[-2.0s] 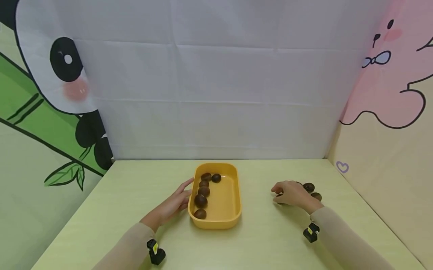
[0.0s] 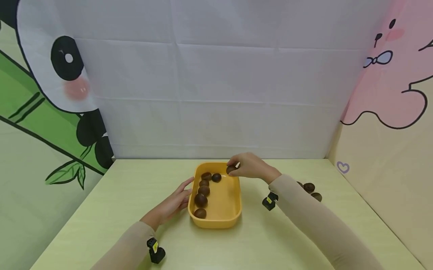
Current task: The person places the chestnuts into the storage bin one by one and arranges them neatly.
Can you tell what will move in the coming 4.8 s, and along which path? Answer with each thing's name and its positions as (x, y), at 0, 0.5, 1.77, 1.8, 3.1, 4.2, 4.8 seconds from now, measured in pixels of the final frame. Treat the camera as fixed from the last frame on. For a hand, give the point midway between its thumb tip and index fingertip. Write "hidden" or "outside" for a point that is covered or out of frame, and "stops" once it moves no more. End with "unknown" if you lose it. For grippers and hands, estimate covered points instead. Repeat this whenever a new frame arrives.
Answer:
brown chestnut: (231, 170) (211, 172) (214, 185) stops
right hand: (221, 171) (203, 172) (207, 183) (207, 183) (240, 172) (275, 186) (270, 182)

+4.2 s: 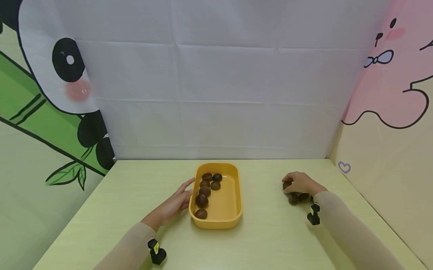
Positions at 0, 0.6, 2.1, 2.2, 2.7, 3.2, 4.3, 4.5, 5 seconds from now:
brown chestnut: (287, 187) (282, 183) (218, 190) stops
right hand: (276, 186) (271, 183) (208, 191) (208, 192) (208, 192) (208, 191) (258, 188) (273, 192) (282, 197)

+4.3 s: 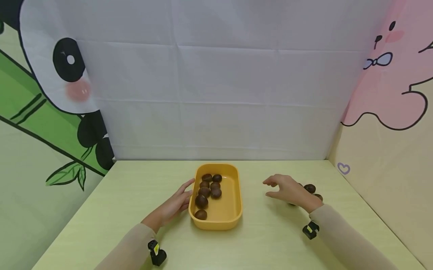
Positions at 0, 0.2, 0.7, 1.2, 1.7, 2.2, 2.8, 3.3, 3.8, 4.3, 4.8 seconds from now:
brown chestnut: hidden hidden (292, 198) (290, 198) (276, 192) (250, 188) (221, 196) (216, 202) stops
right hand: (258, 189) (273, 193) (282, 198) (279, 198) (266, 192) (240, 189) (212, 197) (206, 203) (207, 204) (209, 201) (226, 191)

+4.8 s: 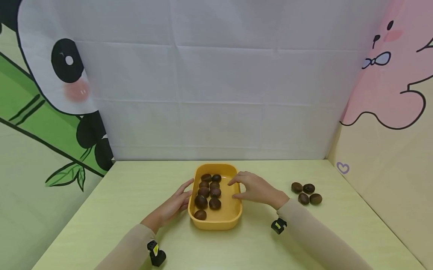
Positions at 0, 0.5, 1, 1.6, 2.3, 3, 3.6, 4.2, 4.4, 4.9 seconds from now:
brown chestnut: (304, 199) (304, 199) (304, 199) (303, 198) (294, 192) (254, 190) (222, 203) (214, 213) stops
right hand: (225, 191) (256, 188) (288, 195) (292, 199) (283, 192) (243, 191) (213, 206) (204, 215) stops

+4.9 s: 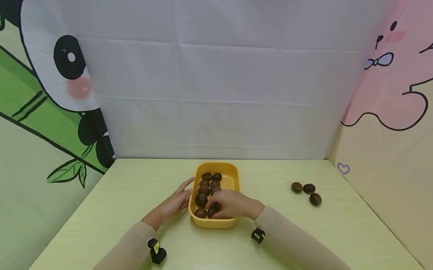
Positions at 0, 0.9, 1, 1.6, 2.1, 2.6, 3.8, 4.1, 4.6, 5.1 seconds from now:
brown chestnut: (296, 187) (296, 187) (296, 187) (296, 187) (297, 187) (293, 184) (233, 181) (229, 188) (228, 191) (227, 192)
right hand: (204, 213) (234, 187) (243, 184) (283, 180) (284, 186) (281, 183) (223, 182) (220, 188) stops

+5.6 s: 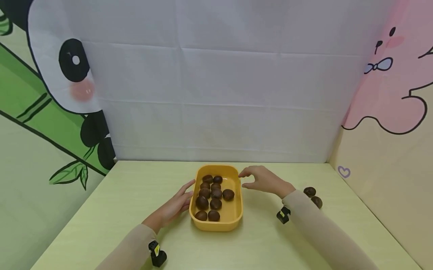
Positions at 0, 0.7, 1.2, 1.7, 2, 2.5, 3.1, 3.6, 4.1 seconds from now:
dark brown chestnut: (310, 192) (310, 192) (309, 191) (308, 188) (299, 179) (264, 179) (232, 194) (228, 203) (229, 205)
right hand: (235, 181) (291, 183) (299, 190) (296, 190) (285, 181) (252, 182) (223, 197) (220, 207) (219, 206)

